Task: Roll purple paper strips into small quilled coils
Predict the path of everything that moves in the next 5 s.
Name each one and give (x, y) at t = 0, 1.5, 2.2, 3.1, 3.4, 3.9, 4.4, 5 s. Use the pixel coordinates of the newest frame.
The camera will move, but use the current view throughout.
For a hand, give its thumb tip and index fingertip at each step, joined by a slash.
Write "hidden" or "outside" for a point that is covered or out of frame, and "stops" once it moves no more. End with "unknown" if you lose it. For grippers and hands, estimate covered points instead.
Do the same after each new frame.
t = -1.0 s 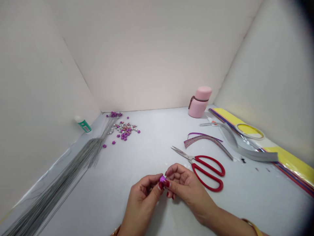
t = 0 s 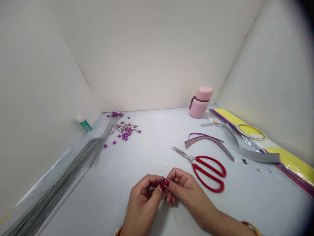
left hand: (164, 184)/(165, 182) (163, 186)/(165, 175) (163, 183)/(161, 178) (165, 186)/(165, 179) (163, 183)/(165, 179) (164, 184)/(163, 178) (164, 182)/(162, 172) (162, 188)/(170, 186)

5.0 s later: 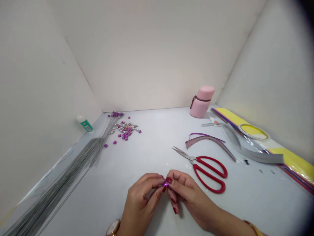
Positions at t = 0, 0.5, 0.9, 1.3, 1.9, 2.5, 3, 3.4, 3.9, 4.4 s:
small folded purple paper piece: (166, 184) (162, 181) (164, 184) (164, 184) (163, 184) (165, 181) (156, 177) (155, 174) stops
red-handled scissors: (202, 165) (202, 165) (202, 165) (202, 165) (202, 165) (202, 165) (202, 167) (190, 171) (190, 178) (187, 180)
left hand: (162, 188)/(170, 186) (163, 183)/(164, 175) (166, 189)/(167, 181) (164, 182)/(167, 183) (166, 184)/(169, 188) (166, 184)/(167, 186) (156, 176)/(158, 175) (156, 174)/(155, 173) stops
right hand: (167, 177)/(170, 189) (166, 180)/(167, 191) (166, 180)/(168, 192) (166, 179)/(168, 191) (166, 180)/(169, 191) (166, 182)/(169, 194) (216, 176)/(199, 162) (193, 175)/(183, 163) (189, 183)/(182, 170) (190, 188)/(176, 172)

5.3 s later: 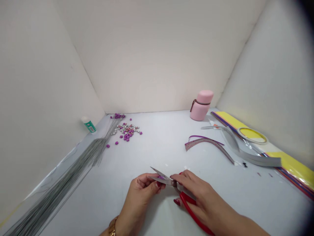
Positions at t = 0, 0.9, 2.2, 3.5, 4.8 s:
red-handled scissors: (181, 189) (200, 167) (189, 179) (181, 189) (182, 190)
left hand: (163, 182)/(164, 180) (159, 176)/(159, 173) (157, 175)/(161, 178) (160, 178)/(163, 179) (160, 179)/(164, 183)
right hand: (182, 198)/(170, 182) (202, 170)/(194, 162) (188, 185)/(176, 165) (182, 195)/(169, 174) (188, 197)/(169, 176)

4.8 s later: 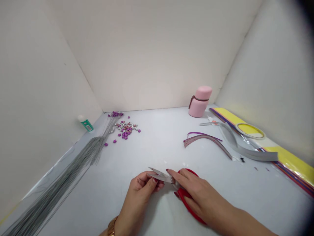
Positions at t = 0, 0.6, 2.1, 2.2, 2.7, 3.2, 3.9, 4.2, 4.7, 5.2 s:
small folded purple paper piece: hidden (160, 177) (168, 190) (167, 188) stops
red-handled scissors: (181, 186) (206, 166) stops
left hand: (159, 176)/(163, 180) (157, 175)/(162, 179) (168, 186)/(171, 196) (168, 184)/(170, 193) (171, 187)/(175, 190) (165, 191)/(171, 189) (164, 183)/(168, 196) (166, 189)/(170, 188) (164, 191)/(171, 185) (164, 188)/(170, 185)
right hand: (186, 193)/(168, 173) (206, 170)/(195, 153) (178, 178)/(176, 188) (179, 175)/(176, 178) (169, 181)/(173, 195) (171, 182)/(174, 198) (169, 183)/(170, 202) (169, 183)/(171, 196) (172, 188)/(168, 194) (171, 184)/(170, 196)

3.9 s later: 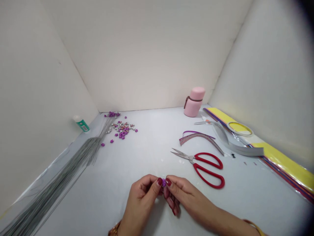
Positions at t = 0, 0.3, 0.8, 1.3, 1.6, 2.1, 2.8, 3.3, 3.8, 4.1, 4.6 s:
left hand: (162, 179)/(165, 192) (163, 184)/(167, 184) (161, 187)/(168, 181) (162, 183)/(167, 180) (163, 184)/(168, 183) (165, 186)/(167, 190) (165, 183)/(166, 183) (161, 187)/(167, 178) (161, 188)/(169, 178) (161, 189)/(168, 180) (163, 186)/(168, 182)
right hand: (166, 179)/(167, 197) (166, 179)/(168, 191) (169, 184)/(165, 190) (168, 180)/(167, 192) (167, 178)/(168, 191) (166, 178)/(166, 195) (167, 178)/(168, 194) (170, 186)/(164, 186) (171, 185)/(163, 182) (171, 183)/(163, 183) (171, 187)/(163, 188)

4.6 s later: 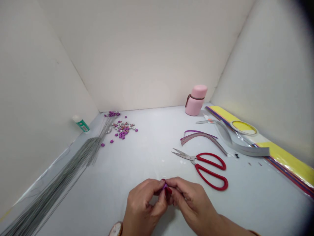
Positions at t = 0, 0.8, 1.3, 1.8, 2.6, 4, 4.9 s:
right hand: (172, 190)/(164, 191) (171, 183)/(162, 180) (171, 187)/(162, 184) (168, 180)/(160, 179) (170, 186)/(163, 188) (170, 185)/(162, 186) (172, 184)/(162, 179)

